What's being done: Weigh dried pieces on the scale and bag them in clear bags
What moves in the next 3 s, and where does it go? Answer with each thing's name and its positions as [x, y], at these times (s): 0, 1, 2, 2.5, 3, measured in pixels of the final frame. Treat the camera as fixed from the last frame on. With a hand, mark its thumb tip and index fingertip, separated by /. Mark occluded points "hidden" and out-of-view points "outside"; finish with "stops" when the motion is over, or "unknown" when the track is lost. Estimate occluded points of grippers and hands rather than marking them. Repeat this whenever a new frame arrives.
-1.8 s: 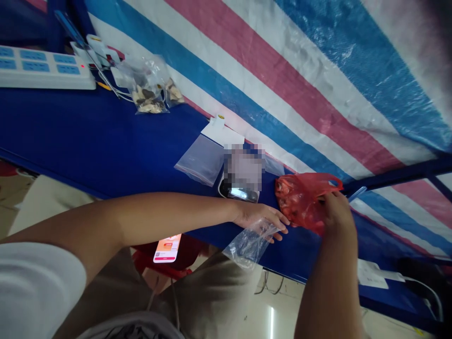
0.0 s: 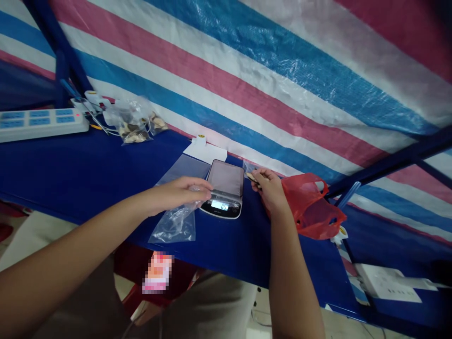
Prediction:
clear zip bag: [177, 221] [155, 185] [190, 160] [227, 195] [228, 197]
bunch of dried root slices: [253, 178] [257, 176] [249, 187] [236, 189] [229, 201]
left hand: [214, 195]/[214, 191] [171, 154]/[183, 148] [208, 146]/[212, 118] [239, 207]/[250, 162] [241, 214]/[243, 164]
right hand: [252, 171]/[255, 176] [259, 167]/[261, 172] [245, 179]/[252, 183] [240, 183]/[245, 183] [249, 181]/[239, 175]

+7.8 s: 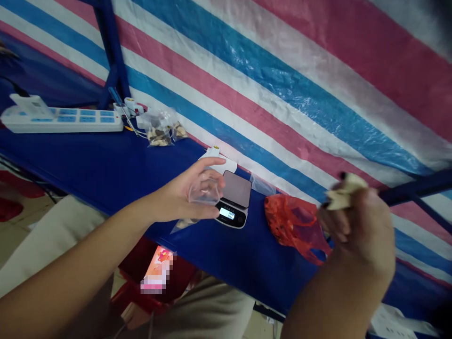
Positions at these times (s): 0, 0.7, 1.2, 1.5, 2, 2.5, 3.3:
clear zip bag: [198, 202] [220, 220] [221, 223] [220, 221] [234, 218] [237, 205] [234, 198]
bunch of dried root slices: [185, 224] [213, 229] [213, 232] [212, 232] [229, 228] [235, 217] [232, 213]
bunch of dried root slices: [342, 193] [237, 189] [246, 200] [242, 206] [236, 215] [237, 204] [231, 199]
left hand: [218, 215]/[227, 165] [242, 227]/[263, 176] [243, 230]/[258, 173] [242, 229]/[255, 173] [234, 194]/[241, 177] [227, 208]/[230, 183] [232, 202]/[233, 194]
right hand: [367, 194]/[334, 197] [237, 204]/[226, 195] [244, 210]/[233, 208] [245, 207]/[233, 205] [247, 199]/[250, 213] [248, 189]/[250, 202] [251, 175]/[253, 189]

